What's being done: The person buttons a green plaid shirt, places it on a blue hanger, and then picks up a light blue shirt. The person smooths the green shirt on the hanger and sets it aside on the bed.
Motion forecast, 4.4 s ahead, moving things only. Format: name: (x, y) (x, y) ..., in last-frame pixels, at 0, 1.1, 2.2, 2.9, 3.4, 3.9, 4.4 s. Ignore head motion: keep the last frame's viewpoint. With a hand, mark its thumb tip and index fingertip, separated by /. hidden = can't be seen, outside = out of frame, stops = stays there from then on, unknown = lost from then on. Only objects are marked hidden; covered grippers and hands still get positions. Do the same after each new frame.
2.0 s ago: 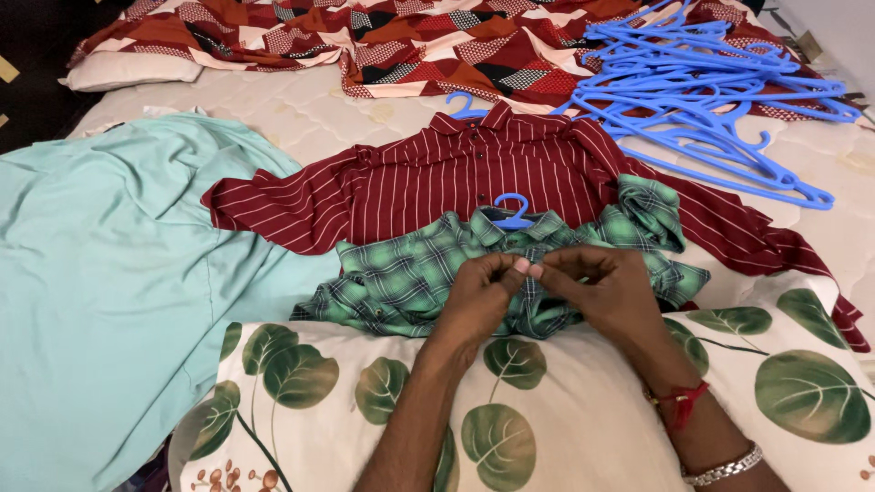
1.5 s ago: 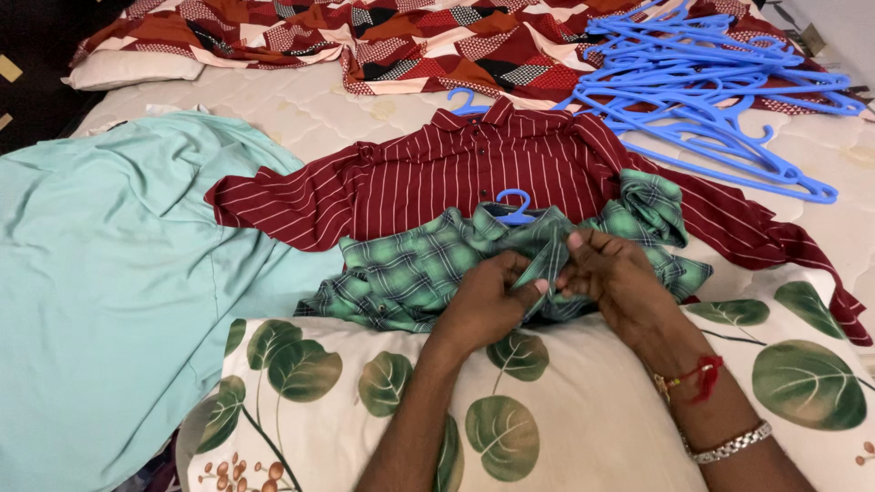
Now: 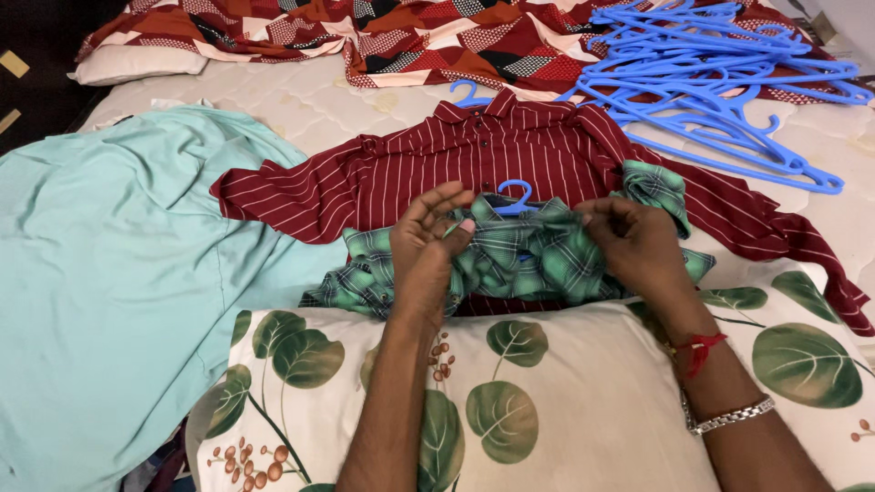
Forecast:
green plaid shirt: (513, 260) (531, 237) (536, 264) (536, 266) (535, 248) (539, 260) (539, 288)
left hand: (472, 230)/(460, 187) (377, 193)/(372, 195) (368, 201)/(377, 198) (454, 262)/(466, 228) (355, 214)/(366, 203) (532, 393)/(561, 319) (549, 235)/(534, 239)
right hand: (586, 221)/(580, 215) (720, 184)/(718, 175) (628, 247)/(637, 223) (576, 203)/(557, 199) (639, 172)/(632, 172) (613, 197)/(618, 161) (559, 238)/(546, 177)

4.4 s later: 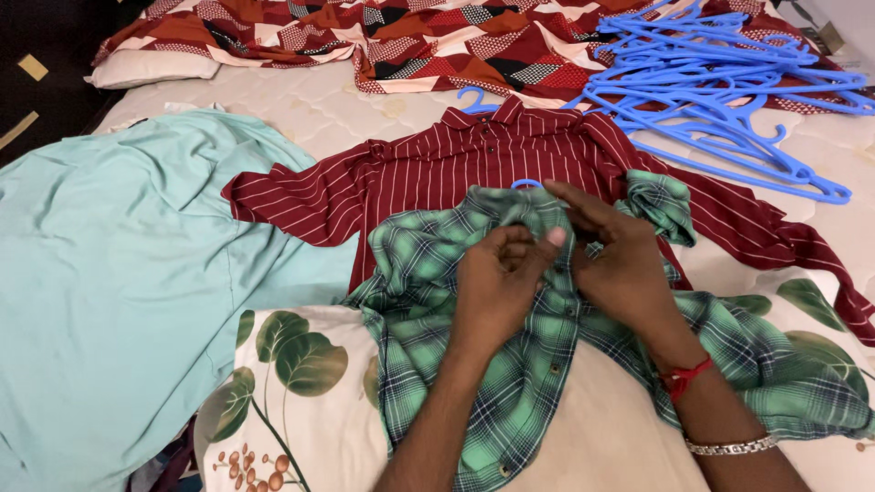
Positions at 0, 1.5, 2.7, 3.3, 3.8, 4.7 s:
left hand: (557, 241)/(542, 244) (548, 266)/(550, 275) (532, 291)/(539, 284) (543, 300)/(561, 235) (539, 272)/(532, 237) (532, 262)/(516, 241)
right hand: (567, 244)/(555, 183) (589, 246)/(580, 203) (581, 269)/(574, 264) (570, 278)/(557, 260) (588, 260)/(601, 254) (553, 267)/(549, 266)

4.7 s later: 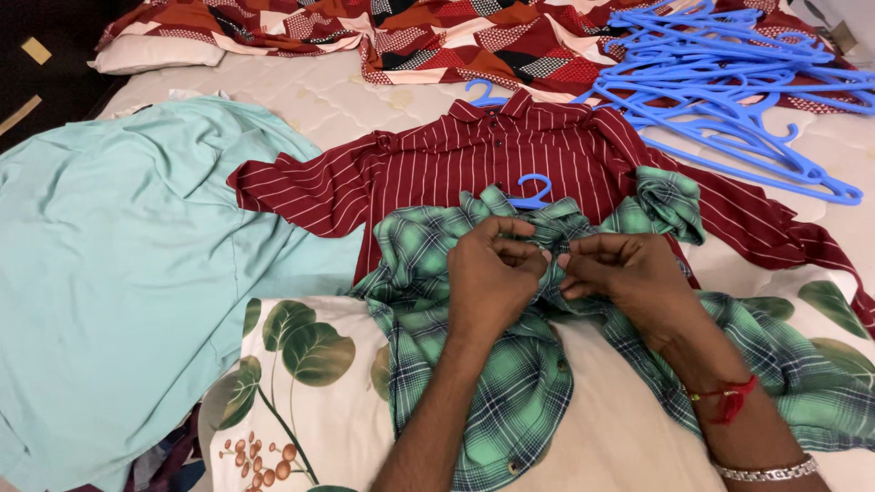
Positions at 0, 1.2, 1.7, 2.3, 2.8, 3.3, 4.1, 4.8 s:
left hand: (545, 254)/(529, 233) (547, 256)/(534, 244) (551, 257)/(546, 249) (545, 242)/(543, 237) (552, 242)/(547, 234) (547, 250)/(541, 229) (571, 287)/(566, 225) (579, 294)/(594, 245)
right hand: (565, 259)/(561, 258) (568, 265)/(561, 256) (567, 260)/(564, 253) (556, 268)/(557, 241) (571, 261)/(563, 242) (565, 254)/(561, 245) (575, 249)/(569, 242) (639, 198)/(627, 209)

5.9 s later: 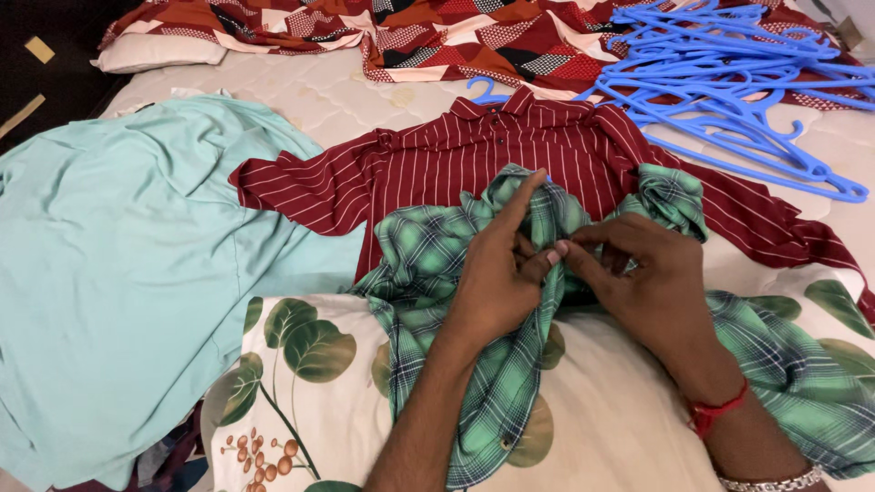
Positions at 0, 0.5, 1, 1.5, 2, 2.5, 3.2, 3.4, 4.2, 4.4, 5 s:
left hand: (555, 260)/(539, 169) (554, 255)/(533, 220) (551, 286)/(524, 229) (532, 254)/(516, 220) (545, 268)/(530, 231) (557, 265)/(530, 234) (559, 264)/(543, 256) (560, 263)/(556, 256) (556, 239)/(563, 247) (564, 242)/(559, 241) (544, 251)/(537, 232)
right hand: (570, 254)/(578, 237) (598, 250)/(597, 253) (585, 269)/(573, 265) (569, 272)/(559, 264) (576, 266)/(568, 255) (574, 266)/(566, 258) (572, 273)/(570, 255) (570, 273)/(572, 261) (571, 265)/(575, 244) (571, 272)/(574, 255) (561, 277)/(566, 264)

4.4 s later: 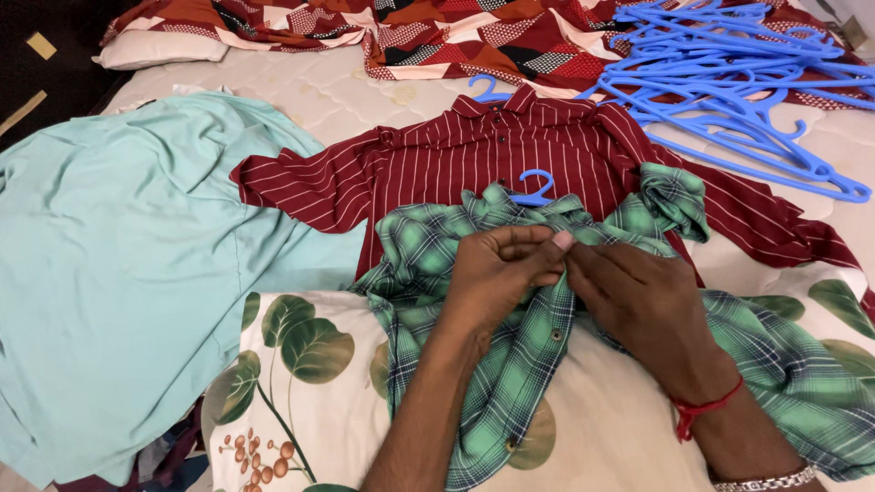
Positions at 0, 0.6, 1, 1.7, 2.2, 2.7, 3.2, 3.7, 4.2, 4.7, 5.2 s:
green plaid shirt: (551, 292) (544, 287) (548, 287) (551, 290) (551, 290) (555, 287) (570, 280) (564, 277) (551, 265) stops
left hand: (565, 241)/(560, 240) (545, 250)/(538, 230) (551, 255)/(544, 233) (558, 261)/(549, 237) (560, 266)/(552, 240) (562, 263)/(558, 229) (584, 304)/(584, 220) (582, 312)/(609, 253) (551, 276)/(522, 168) (543, 298)/(556, 185) (560, 330)/(576, 221)
right hand: (572, 272)/(575, 254) (561, 276)/(567, 263) (574, 261)/(570, 247) (564, 269)/(575, 252) (568, 268)/(578, 266) (582, 253)/(577, 257) (594, 231)/(586, 246) (613, 213)/(602, 220) (581, 263)/(581, 218) (584, 253)/(597, 235) (614, 250)/(631, 238)

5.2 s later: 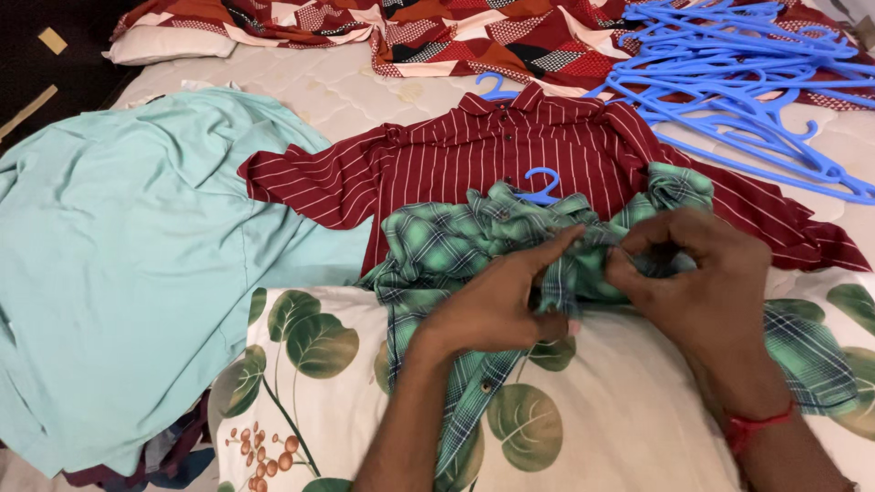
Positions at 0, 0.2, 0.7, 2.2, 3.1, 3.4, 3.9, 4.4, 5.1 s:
left hand: (564, 332)/(581, 222) (559, 345)/(551, 219) (517, 339)/(536, 330) (619, 359)/(586, 309) (548, 236)/(550, 235) (486, 204)/(493, 205) (551, 238)/(526, 218) (545, 252)/(534, 231) (558, 251)/(540, 237)
right hand: (620, 251)/(638, 240) (613, 272)/(621, 253) (635, 248)/(615, 240) (638, 224)/(646, 205) (655, 232)/(666, 196) (618, 255)/(619, 241) (580, 284)/(573, 292) (595, 251)/(584, 251) (573, 268)/(569, 259)

